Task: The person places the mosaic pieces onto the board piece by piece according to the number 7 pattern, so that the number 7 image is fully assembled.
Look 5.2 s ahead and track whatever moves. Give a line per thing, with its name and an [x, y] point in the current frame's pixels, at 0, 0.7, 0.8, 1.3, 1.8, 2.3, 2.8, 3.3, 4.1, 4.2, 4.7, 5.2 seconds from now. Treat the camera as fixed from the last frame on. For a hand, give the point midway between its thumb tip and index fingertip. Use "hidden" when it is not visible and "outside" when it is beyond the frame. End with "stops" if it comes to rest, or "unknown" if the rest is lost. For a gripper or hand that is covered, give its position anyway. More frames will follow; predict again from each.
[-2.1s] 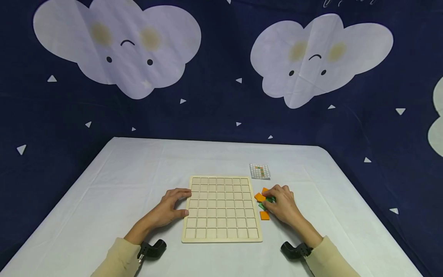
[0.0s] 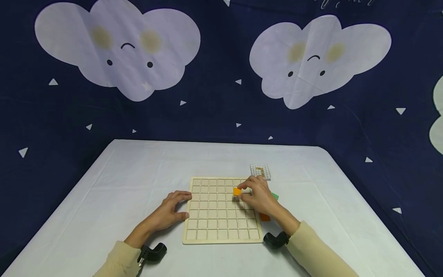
orange square mosaic tile: [237, 192] [226, 190] [224, 189] [219, 188] [216, 187] [213, 187] stops
right hand: [240, 193] [228, 191] [227, 190] [222, 189] [217, 187] [214, 188] [214, 189] [214, 190] [216, 188] [217, 188] [226, 187] [239, 189]

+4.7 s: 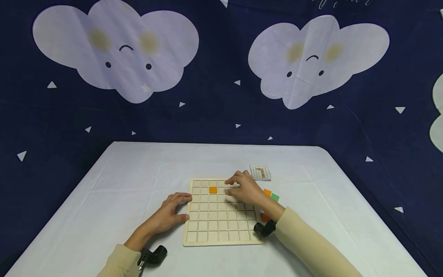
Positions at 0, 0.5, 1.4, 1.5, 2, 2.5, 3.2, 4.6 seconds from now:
right hand: [226, 188] [239, 190] [264, 196] [267, 197] [276, 197] [279, 199] [278, 199] [273, 195]

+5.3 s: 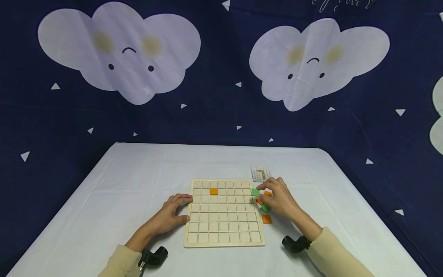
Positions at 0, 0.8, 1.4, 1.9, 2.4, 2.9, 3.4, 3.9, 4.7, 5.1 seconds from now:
green square mosaic tile: [255, 192] [239, 190] [230, 188] [226, 188] [223, 188] [222, 189] stops
right hand: [258, 194] [242, 191] [232, 190] [227, 189] [225, 189] [224, 189] [224, 191] [223, 192] [224, 190] [229, 188]

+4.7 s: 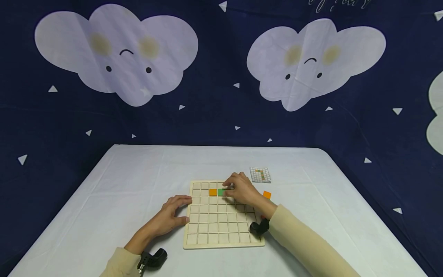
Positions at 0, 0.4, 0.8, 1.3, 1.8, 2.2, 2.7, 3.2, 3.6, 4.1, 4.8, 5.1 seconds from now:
right hand: [223, 190] [228, 189] [234, 189] [242, 190] [251, 191] [258, 194] [265, 199] [269, 208] [271, 215] [270, 219] stops

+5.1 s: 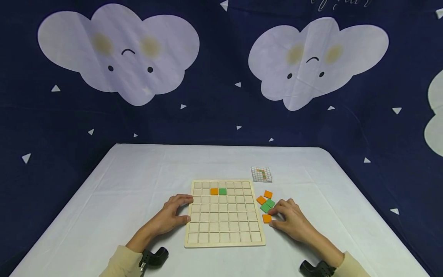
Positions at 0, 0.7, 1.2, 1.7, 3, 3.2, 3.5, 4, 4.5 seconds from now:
orange square mosaic tile: [267, 219] [266, 216] [259, 210] [254, 201] [234, 188] [233, 187] [232, 188] stops
right hand: [270, 220] [269, 218] [263, 212] [256, 202] [237, 189] [236, 188] [234, 189] stops

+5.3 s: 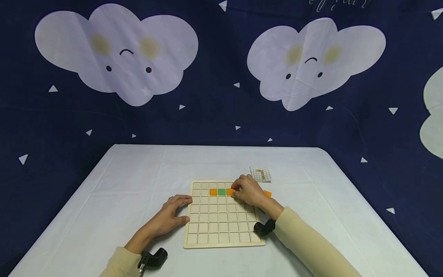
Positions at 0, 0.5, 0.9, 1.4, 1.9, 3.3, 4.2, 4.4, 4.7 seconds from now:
right hand: [232, 193] [232, 192] [235, 190] [242, 192] [255, 194] [273, 204] stops

